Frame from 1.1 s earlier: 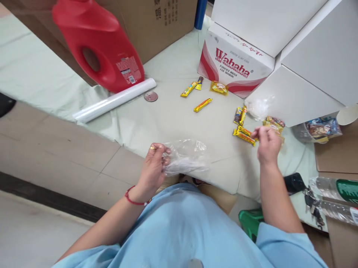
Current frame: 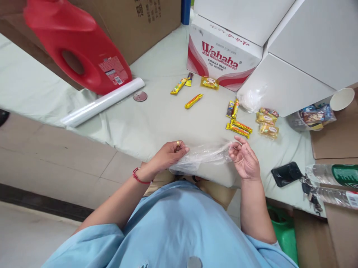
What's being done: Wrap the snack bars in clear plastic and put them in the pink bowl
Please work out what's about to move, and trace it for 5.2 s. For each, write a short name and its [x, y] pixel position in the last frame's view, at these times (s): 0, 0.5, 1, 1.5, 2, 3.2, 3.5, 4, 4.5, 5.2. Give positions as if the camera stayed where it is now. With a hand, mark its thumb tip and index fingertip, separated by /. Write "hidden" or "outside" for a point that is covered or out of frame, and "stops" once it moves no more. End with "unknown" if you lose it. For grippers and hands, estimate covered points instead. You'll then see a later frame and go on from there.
clear plastic wrap sheet: [204, 159] [199, 147] [198, 160] [203, 149] [199, 136] [205, 141] [205, 143] [207, 143] [203, 140] [201, 144]
pair of yellow-orange snack bars: [239, 129] [239, 129] [239, 129] [239, 129] [239, 129] [239, 129] [239, 129] [239, 129] [239, 129] [251, 134]
left hand: [192, 148]/[183, 153] [178, 136]/[174, 143] [175, 148]/[172, 157] [174, 127]/[177, 134] [179, 132]/[175, 133] [188, 144]/[192, 134] [190, 146]/[191, 134] [189, 144]/[191, 131] [188, 139]/[190, 127] [190, 143]/[191, 128]
right hand: [240, 144]/[235, 140] [214, 162]/[205, 166] [210, 163]/[208, 162] [237, 146]/[235, 153] [226, 141]/[223, 148] [231, 159]/[231, 161] [232, 148]/[230, 153] [238, 136]/[237, 138] [228, 149]/[222, 148] [248, 136]/[253, 135]

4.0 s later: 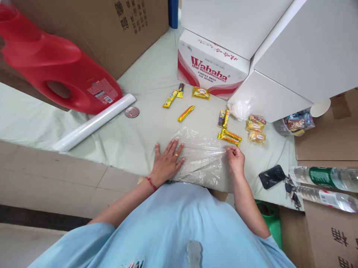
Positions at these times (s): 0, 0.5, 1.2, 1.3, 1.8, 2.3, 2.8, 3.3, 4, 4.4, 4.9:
pair of yellow-orange snack bars: [230, 138] [230, 138] [241, 144] [243, 144] [195, 153] [194, 152] [200, 148] [192, 152] [196, 154] [196, 154] [190, 152]
yellow snack bar: [226, 118] [226, 118] [226, 118] [226, 118] [226, 118] [226, 118] [226, 118] [226, 118] [227, 125] [196, 150] [190, 149]
right hand: [229, 147]/[228, 148] [220, 161]/[214, 160] [238, 146]/[243, 143] [241, 145]/[244, 142] [201, 153]/[197, 149] [196, 158]/[195, 147] [202, 152]/[201, 143] [192, 158]/[191, 148] [228, 133]/[229, 131] [205, 158]/[202, 152] [193, 156]/[192, 147]

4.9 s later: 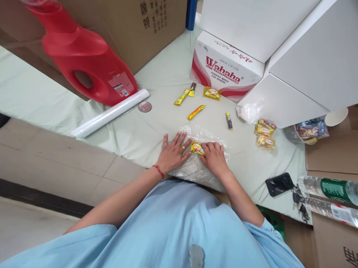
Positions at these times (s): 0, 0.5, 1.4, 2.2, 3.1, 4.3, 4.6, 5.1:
clear plastic wrap sheet: [199, 156] [199, 156] [200, 157] [202, 150] [204, 147] [201, 148] [202, 150] [202, 151]
pair of yellow-orange snack bars: [197, 150] [197, 151] [204, 158] [204, 158] [204, 158] [204, 158] [204, 158] [204, 153]
yellow snack bar: [198, 147] [197, 148] [205, 155] [205, 155] [205, 155] [205, 155] [205, 155] [205, 151]
left hand: [190, 152]/[192, 139] [188, 150]/[192, 139] [178, 154]/[183, 140] [180, 142]/[180, 146] [181, 133]/[180, 133] [197, 159]/[206, 152] [197, 159]/[206, 152] [190, 159]/[201, 157]
right hand: [199, 155]/[199, 145] [201, 157]/[200, 145] [214, 171]/[211, 164] [225, 162]/[223, 162] [206, 154]/[199, 151] [208, 133]/[208, 132] [206, 141]/[202, 140] [205, 158]/[195, 155]

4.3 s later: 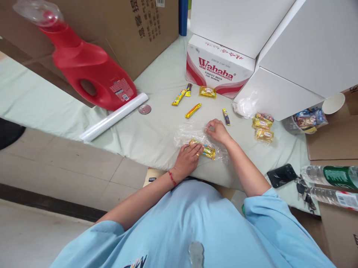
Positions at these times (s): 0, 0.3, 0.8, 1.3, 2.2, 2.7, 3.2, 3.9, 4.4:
clear plastic wrap sheet: [200, 144] [201, 146] [202, 147] [202, 148] [205, 150] [206, 151] [196, 144] [196, 143] [194, 142]
pair of yellow-orange snack bars: [204, 152] [204, 152] [201, 145] [201, 147] [206, 149] [204, 150] [189, 142] [187, 140] [190, 139]
yellow snack bar: [205, 148] [205, 148] [201, 143] [201, 144] [207, 145] [204, 145] [189, 139] [187, 136] [191, 136]
left hand: [197, 155]/[205, 148] [197, 154]/[205, 148] [190, 155]/[200, 153] [194, 141]/[181, 128] [204, 161]/[203, 146] [203, 161]/[203, 146] [201, 161]/[206, 147] [189, 158]/[195, 156] [191, 150]/[197, 146]
right hand: [206, 129]/[206, 128] [204, 136]/[201, 136] [205, 154]/[195, 151] [201, 156]/[193, 153] [220, 150]/[216, 146] [221, 149]/[222, 151] [203, 145]/[200, 145] [195, 152]/[197, 142] [197, 148]/[196, 142]

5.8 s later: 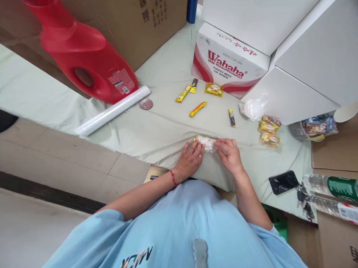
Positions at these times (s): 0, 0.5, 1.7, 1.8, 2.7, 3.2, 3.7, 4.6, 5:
clear plastic wrap sheet: [206, 144] [203, 141] [208, 137] [207, 136] [220, 149] [269, 154] [268, 148] stops
small folded clear plastic piece: [255, 107] [255, 107] [255, 107] [255, 107] [255, 107] [255, 107] [255, 107] [227, 140] [212, 158]
pair of yellow-orange snack bars: [204, 144] [201, 141] [208, 139] [207, 137] [221, 151] [268, 156] [268, 150] stops
yellow snack bar: [205, 141] [202, 138] [209, 137] [208, 134] [217, 148] [269, 151] [268, 145] stops
left hand: [201, 156]/[206, 145] [199, 153]/[208, 148] [198, 134]/[202, 135] [196, 131]/[199, 133] [204, 146]/[203, 151] [184, 144]/[185, 147] [183, 143]/[181, 142] [177, 145]/[182, 144] [207, 156]/[206, 160]
right hand: [217, 146]/[213, 144] [209, 142]/[206, 141] [209, 149]/[210, 136] [208, 146]/[210, 133] [220, 150]/[218, 151] [272, 150]/[274, 157] [275, 148]/[275, 153] unknown

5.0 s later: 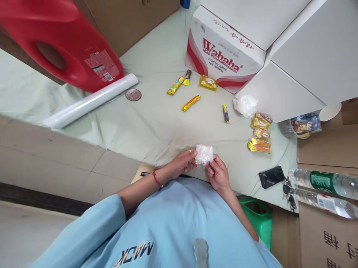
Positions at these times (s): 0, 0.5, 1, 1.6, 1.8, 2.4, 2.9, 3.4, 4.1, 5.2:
small folded clear plastic piece: [204, 154] [194, 153] [199, 155] [197, 151] [193, 148] [195, 148] [199, 142] [186, 149] [185, 151] [196, 150]
left hand: [199, 152]/[198, 156] [193, 150]/[187, 156] [196, 152]/[193, 160] [187, 158]/[181, 158] [188, 158]/[183, 159] [190, 159]/[184, 160] [172, 154]/[173, 151] [179, 154]/[183, 153] [172, 154]/[174, 155] [184, 147]/[179, 147]
right hand: [209, 159]/[208, 158] [202, 158]/[199, 155] [207, 156]/[205, 155] [211, 151]/[211, 151] [212, 152]/[211, 153] [204, 156]/[204, 156] [206, 155]/[206, 156] [198, 160]/[198, 161] [198, 151]/[198, 152] [214, 155]/[214, 155]

